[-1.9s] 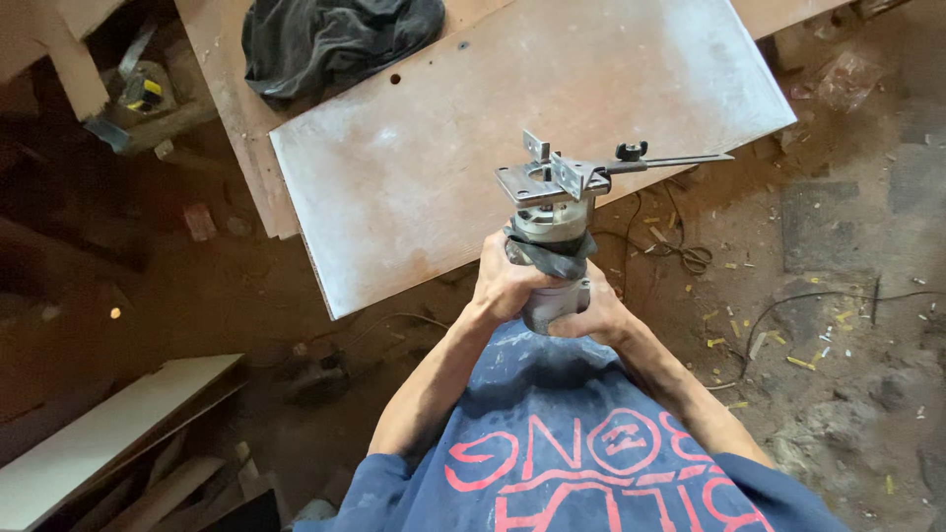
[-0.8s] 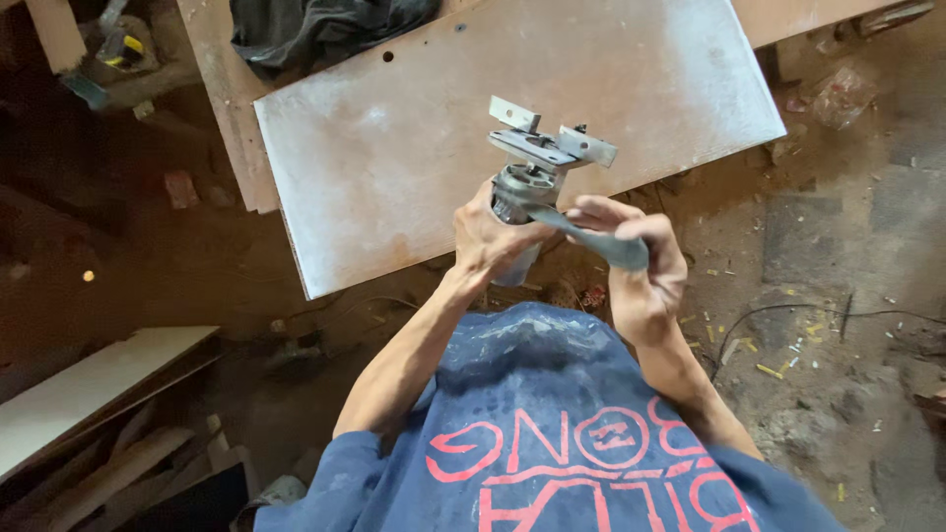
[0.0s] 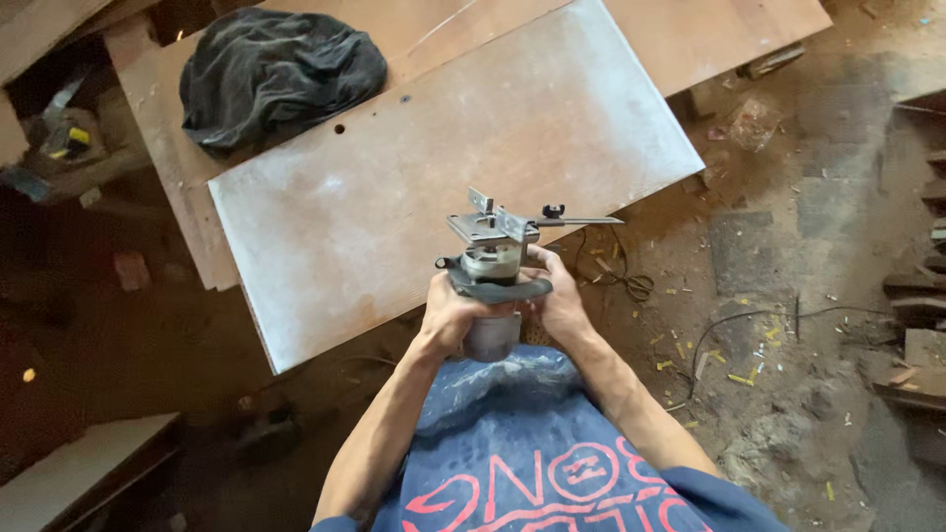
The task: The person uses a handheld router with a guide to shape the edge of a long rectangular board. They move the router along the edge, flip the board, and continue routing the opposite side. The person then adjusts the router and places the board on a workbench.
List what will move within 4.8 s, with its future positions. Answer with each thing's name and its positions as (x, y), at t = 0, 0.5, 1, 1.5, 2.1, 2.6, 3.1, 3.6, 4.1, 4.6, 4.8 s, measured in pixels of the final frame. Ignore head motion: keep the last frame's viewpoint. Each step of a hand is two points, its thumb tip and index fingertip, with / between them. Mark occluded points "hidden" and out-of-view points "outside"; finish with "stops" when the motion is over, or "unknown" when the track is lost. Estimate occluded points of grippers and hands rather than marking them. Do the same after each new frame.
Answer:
handheld router with metal guide: (494, 267) (497, 273) (501, 277) (527, 272) (517, 269) (514, 282) (508, 299) (496, 310) stops
gray rubber strap: (503, 291) (506, 306) (635, 233) (507, 269) (501, 286) (500, 290) (501, 306) (520, 344) (554, 358) (555, 348) (554, 346)
left hand: (504, 311)/(505, 282) (505, 319)/(504, 282) (522, 306)/(495, 260) (534, 306)/(497, 269) (530, 306)/(498, 264) (527, 312)/(491, 266) (523, 332)/(499, 294) (504, 344)/(500, 313) stops
right hand: (518, 275)/(520, 252) (553, 246)/(554, 237) (649, 258)/(665, 249) (529, 275)/(524, 268) (516, 290)/(519, 280) (507, 298)/(518, 298) (522, 323)/(521, 314) (574, 384)/(537, 376) (558, 373)/(550, 381) (575, 355)/(564, 373) (581, 354)/(574, 374)

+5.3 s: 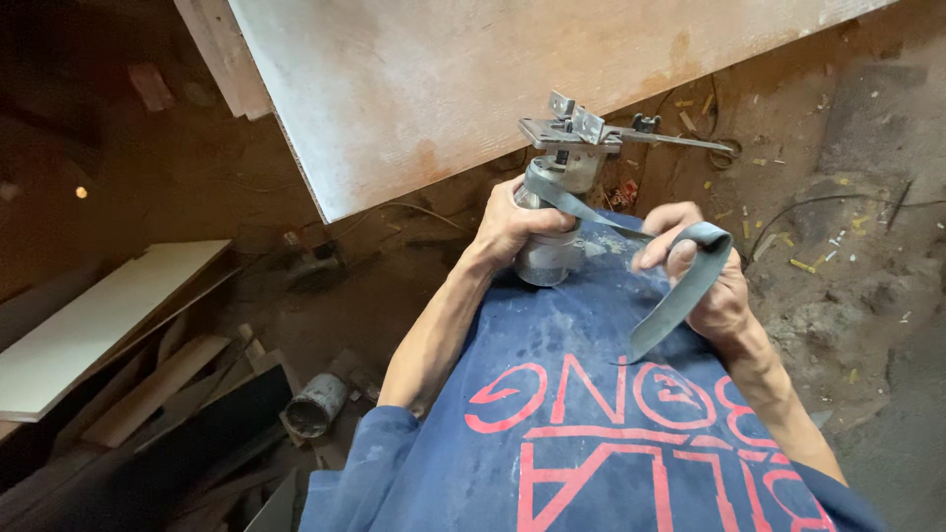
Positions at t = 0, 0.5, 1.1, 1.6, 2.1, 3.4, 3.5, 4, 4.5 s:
handheld router with metal guide: (559, 179) (538, 142) (625, 189) outside outside (550, 98) (539, 66) (514, 186) (565, 302)
gray rubber strap: (639, 235) (694, 194) outside outside (699, 43) (341, 152) (404, 136) (524, 226) (541, 311)
left hand: (566, 222)/(568, 192) (552, 196)/(551, 146) (588, 233)/(593, 148) outside (620, 18)/outside (557, 139)/(535, 119) (556, 116)/(533, 97) (551, 234)/(517, 155) (560, 353)/(551, 273)
right hand: (686, 248)/(650, 262) outside/(879, 239) outside unknown

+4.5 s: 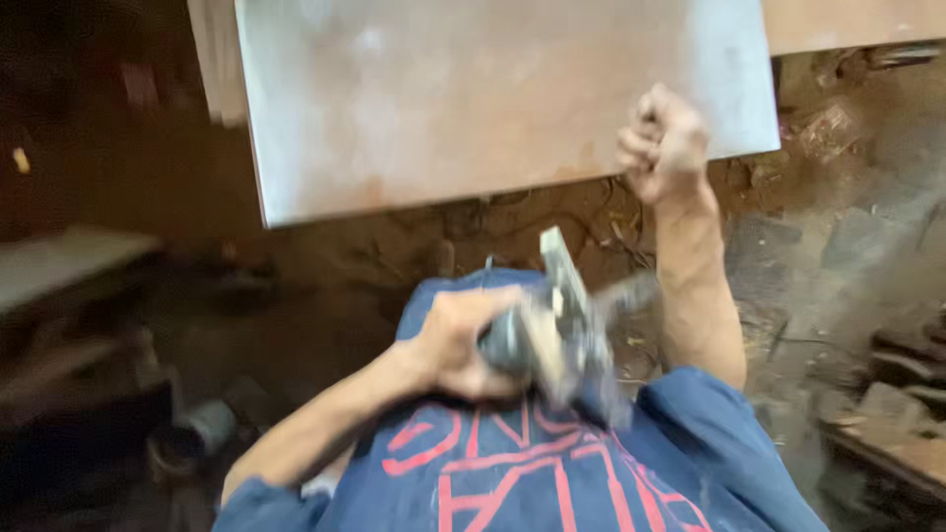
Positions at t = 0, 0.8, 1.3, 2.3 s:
handheld router with metal guide: (535, 337) (467, 209) (513, 208) (464, 167)
gray rubber strap: (503, 343) (498, 243) (463, 132) (455, 194)
left hand: (523, 382)/(528, 308) (495, 248)/(455, 194) (506, 258)/(489, 192) (481, 213)/(468, 168)
right hand: (657, 100)/(656, 122) (519, 253)/(516, 235) (445, 73)/(432, 56) (491, 239)/(501, 213)

